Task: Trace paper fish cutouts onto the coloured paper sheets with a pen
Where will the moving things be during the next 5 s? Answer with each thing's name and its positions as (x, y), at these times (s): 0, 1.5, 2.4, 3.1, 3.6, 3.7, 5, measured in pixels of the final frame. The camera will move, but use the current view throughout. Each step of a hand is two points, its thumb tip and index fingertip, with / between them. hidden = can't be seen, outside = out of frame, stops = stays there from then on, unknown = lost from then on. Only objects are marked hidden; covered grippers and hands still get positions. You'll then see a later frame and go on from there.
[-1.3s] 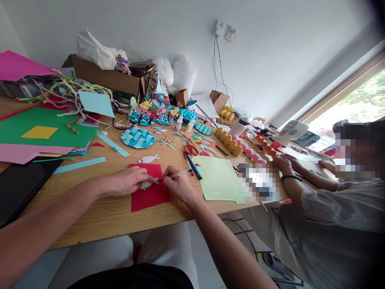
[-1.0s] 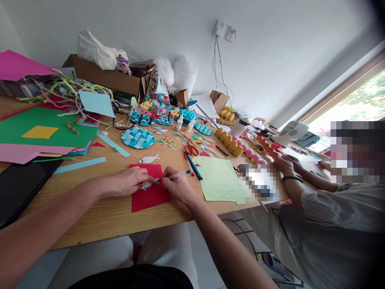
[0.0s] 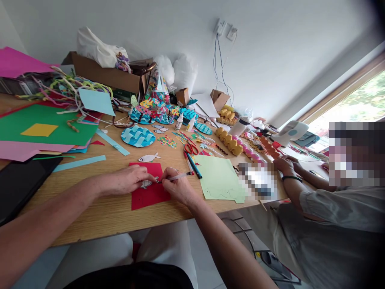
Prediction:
clear pen with black cap: (176, 177) (174, 173) (174, 171) (172, 172) (169, 171) (168, 172) (162, 170)
right hand: (167, 182)/(164, 183) (165, 177)/(165, 178) (164, 175)/(164, 176) (163, 176)/(163, 176) (161, 177)/(159, 178) (161, 177)/(159, 177) (154, 176)/(152, 177)

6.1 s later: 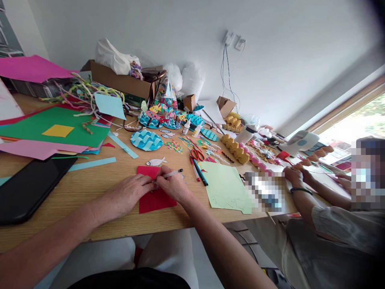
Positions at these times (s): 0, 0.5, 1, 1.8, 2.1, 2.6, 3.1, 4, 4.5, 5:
large grey-white paper fish cutout: (154, 185) (154, 185) (154, 185) (154, 185) (154, 185) (154, 185) (153, 186) (95, 182) stops
clear pen with black cap: (169, 174) (169, 174) (166, 173) (157, 174) (176, 177) (174, 189) (172, 191) (184, 188) (181, 186) (169, 189)
left hand: (147, 191)/(159, 188) (145, 192)/(158, 189) (141, 194)/(155, 192) (138, 197)/(152, 194) (138, 197)/(153, 192) (139, 188)/(149, 182) (146, 187)/(154, 187) (86, 199)/(99, 188) (122, 194)/(141, 194) (119, 198)/(142, 194)
right hand: (161, 179)/(160, 181) (161, 179)/(160, 180) (157, 180)/(155, 181) (148, 181)/(147, 183) (161, 175)/(157, 176) (163, 186)/(159, 182) (165, 186)/(158, 179) (169, 184)/(169, 185) (165, 184)/(164, 185) (156, 187)/(154, 188)

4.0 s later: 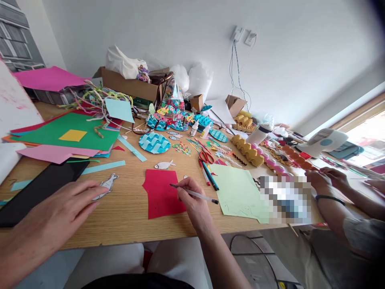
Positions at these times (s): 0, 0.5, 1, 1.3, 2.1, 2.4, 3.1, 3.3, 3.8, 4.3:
clear pen with black cap: (194, 193) (191, 192) (178, 194) (174, 197) stops
left hand: (97, 202)/(110, 192) (131, 199)/(150, 198) stops
right hand: (178, 189)/(178, 190) (174, 189)/(173, 190) (165, 192)/(163, 193) (163, 193)/(160, 194) (162, 192)/(158, 193) (163, 193)/(158, 194) (164, 193)/(161, 195) (163, 192)/(158, 193) (166, 195)/(163, 199) (162, 193)/(158, 193)

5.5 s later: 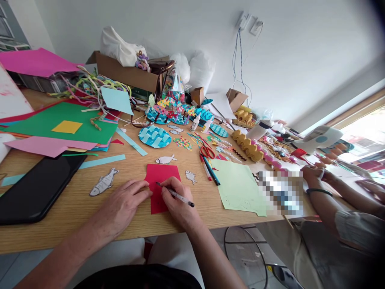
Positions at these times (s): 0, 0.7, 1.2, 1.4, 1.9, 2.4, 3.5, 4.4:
right hand: (165, 190)/(160, 190) (166, 189)/(162, 190) (168, 191)/(164, 193) (169, 192)/(165, 193) (167, 190)/(162, 191) (169, 190)/(167, 191) (172, 196)/(167, 196) (169, 193)/(165, 193)

